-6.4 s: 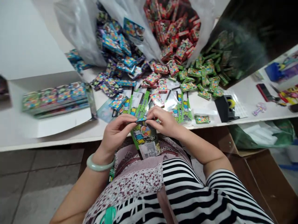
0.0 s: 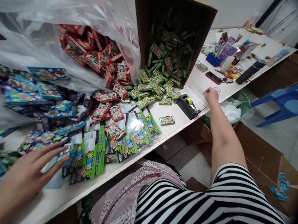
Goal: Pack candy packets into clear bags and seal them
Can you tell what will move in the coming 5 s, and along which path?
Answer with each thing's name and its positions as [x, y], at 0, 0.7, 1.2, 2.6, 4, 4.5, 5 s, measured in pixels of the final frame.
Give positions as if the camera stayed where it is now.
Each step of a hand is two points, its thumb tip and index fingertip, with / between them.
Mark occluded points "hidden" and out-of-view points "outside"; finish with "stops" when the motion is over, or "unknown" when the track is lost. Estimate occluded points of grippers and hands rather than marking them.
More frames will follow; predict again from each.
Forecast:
sheet of seal stickers: [197, 98] [126, 162] [123, 164] [124, 160] [128, 158] stops
right hand: [206, 93]/[205, 93] [141, 149]/[143, 139] [133, 140]/[134, 137] [130, 139]/[128, 136] [125, 141]/[126, 141] [125, 141]/[128, 141] [128, 141]/[128, 143]

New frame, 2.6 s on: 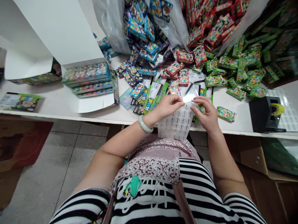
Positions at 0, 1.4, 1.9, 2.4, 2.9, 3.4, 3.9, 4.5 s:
left hand: [184, 104]/[181, 107] [179, 105]/[179, 107] stops
right hand: [191, 107]/[190, 103] [184, 106]/[184, 106] [184, 106]/[185, 107] [185, 108]/[185, 109] [183, 106]/[182, 105] [184, 107]/[183, 107] stops

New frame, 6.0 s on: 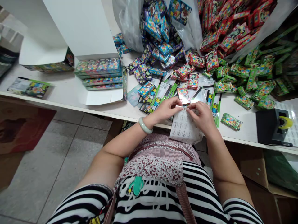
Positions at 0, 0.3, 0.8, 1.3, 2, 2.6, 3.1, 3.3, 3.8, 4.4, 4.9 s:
right hand: [187, 109]/[187, 109] [187, 110]/[184, 110] [187, 108]/[185, 106] [185, 108]/[183, 107] [186, 110]/[184, 111] [183, 109]/[181, 108] [183, 109]/[182, 109] [183, 109]/[181, 108] [182, 110]/[181, 111] [184, 109]/[182, 111] [181, 109]/[180, 108]

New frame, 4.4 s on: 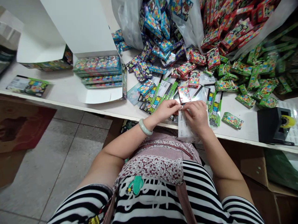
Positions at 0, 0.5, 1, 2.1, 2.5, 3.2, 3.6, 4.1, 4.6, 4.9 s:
sheet of seal stickers: [189, 124] [188, 124] [188, 124] [188, 125] [187, 124] [187, 124] [187, 125] [190, 120] [198, 116] [203, 118]
left hand: [183, 107]/[179, 110] [180, 105]/[177, 109] [182, 105]/[179, 108] [182, 104]/[178, 108] [182, 103]/[177, 106] [182, 103]/[179, 106] [182, 115]/[180, 114] [179, 112]/[175, 111] [186, 117]/[181, 115] [198, 116]/[190, 114]
right hand: [185, 108]/[183, 110] [181, 107]/[180, 107] [182, 106]/[182, 106] [182, 109]/[179, 108] [182, 109]/[180, 108] [182, 109]/[181, 108] [183, 109]/[181, 105] [211, 119]/[217, 111] [218, 118]/[215, 120] [236, 119]/[233, 114]

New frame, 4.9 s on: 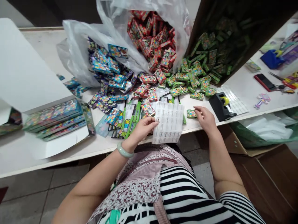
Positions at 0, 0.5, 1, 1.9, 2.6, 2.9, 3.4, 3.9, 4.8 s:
sheet of seal stickers: [168, 123] [187, 112] [196, 109] [192, 110] stops
green candy packet: [192, 114] [224, 95] [193, 115] stops
left hand: [161, 124]/[157, 124] [182, 111]/[177, 112] [183, 110]/[182, 104] [160, 122]/[161, 122] [135, 128]/[136, 126] [134, 128]/[134, 124] [141, 136]/[139, 125] [137, 133]/[134, 124] [137, 137]/[138, 127]
right hand: [193, 113]/[191, 110] [217, 105]/[224, 98] [196, 119]/[195, 113] [197, 116]/[194, 110] [150, 115]/[150, 106] [150, 117]/[150, 107] [150, 112]/[151, 106] [136, 112]/[135, 105] [136, 108]/[140, 106]

